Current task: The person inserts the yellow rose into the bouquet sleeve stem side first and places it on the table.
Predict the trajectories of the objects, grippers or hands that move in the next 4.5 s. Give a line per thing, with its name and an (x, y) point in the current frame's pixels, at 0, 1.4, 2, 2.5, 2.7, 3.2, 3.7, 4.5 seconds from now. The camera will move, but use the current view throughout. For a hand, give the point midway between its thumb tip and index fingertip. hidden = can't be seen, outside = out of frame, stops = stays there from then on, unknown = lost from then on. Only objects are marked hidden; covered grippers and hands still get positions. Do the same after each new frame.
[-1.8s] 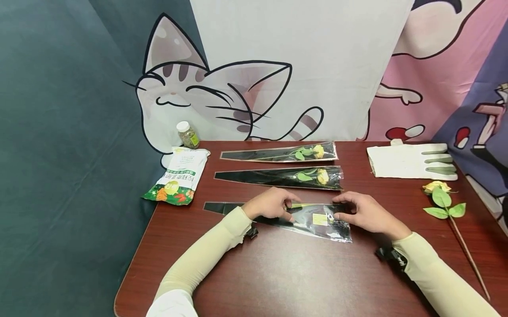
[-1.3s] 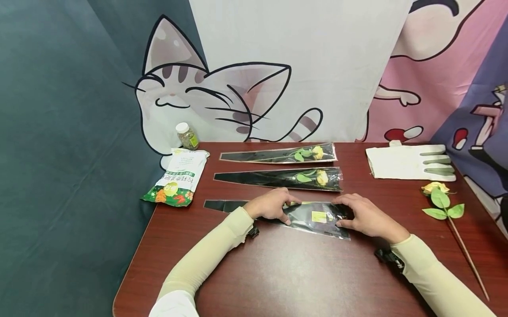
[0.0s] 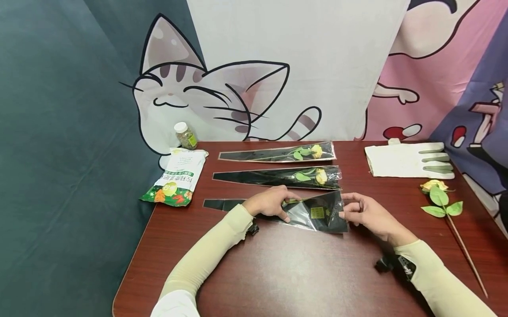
black and clear bouquet sleeve: (291, 212) (278, 207) (278, 207) (278, 205) (278, 204) (279, 203) (278, 205) (279, 200)
left hand: (296, 211) (336, 218) (340, 215) (343, 211) (343, 207) (341, 207) (338, 210) (334, 208)
right hand: (340, 208) (343, 214) (345, 217) (343, 215) (341, 214) (343, 215) (343, 213) (343, 211)

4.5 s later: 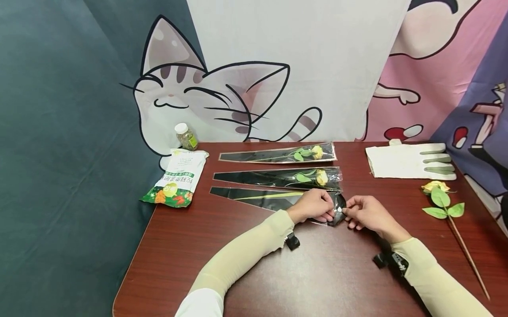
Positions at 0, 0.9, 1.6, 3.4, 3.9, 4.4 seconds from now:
yellow rose with stem: (448, 216) (448, 216) (448, 216) hidden (443, 212) (427, 208)
right hand: (344, 212) (347, 210) (365, 210) unknown

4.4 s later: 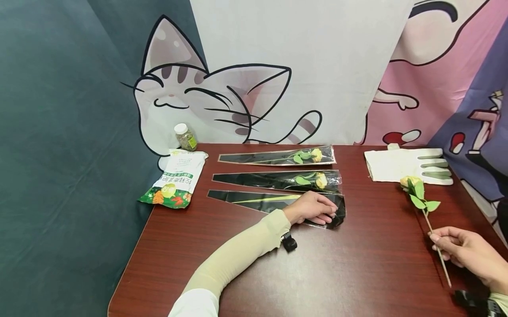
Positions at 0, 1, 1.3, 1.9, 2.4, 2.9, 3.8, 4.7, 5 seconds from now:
yellow rose with stem: (425, 211) (393, 188) (389, 183) (386, 178) (381, 179) (377, 180) (371, 185) stops
left hand: (337, 212) (337, 212) (337, 212) (338, 212) (341, 213) (340, 212) (340, 200) stops
right hand: (433, 240) (385, 213) (377, 205) (369, 194) (363, 195) (361, 194) (351, 197) (360, 192) (358, 196)

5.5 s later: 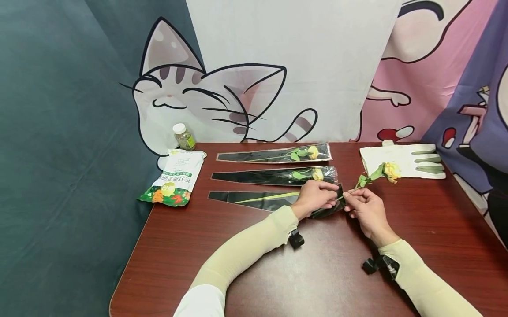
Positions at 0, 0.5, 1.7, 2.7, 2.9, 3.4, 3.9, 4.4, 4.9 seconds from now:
yellow rose with stem: (357, 186) (353, 188) (346, 192) (340, 193) stops
right hand: (346, 195) (351, 191) (352, 194) (363, 188) (374, 184) (370, 188) (363, 190) (354, 193) (349, 194)

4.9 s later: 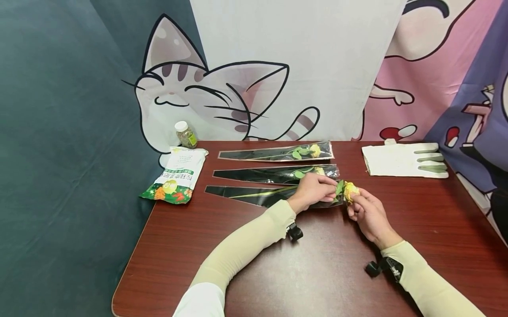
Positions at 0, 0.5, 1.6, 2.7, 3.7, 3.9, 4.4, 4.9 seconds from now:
right hand: (351, 193) (347, 193) (350, 194) (353, 195) (344, 196) (341, 196) (339, 196) (335, 198)

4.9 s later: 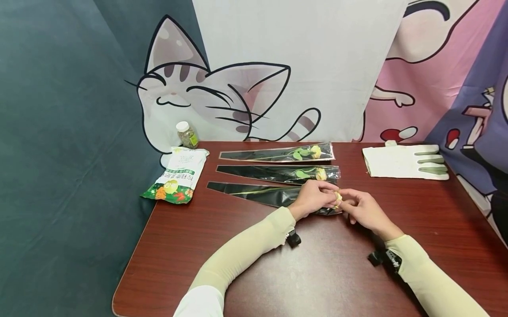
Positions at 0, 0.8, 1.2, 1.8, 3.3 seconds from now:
yellow rose with stem: (336, 200) (332, 204) (332, 200) (296, 194) (299, 195)
left hand: (340, 195) (344, 195) (341, 190) (342, 190) (283, 192)

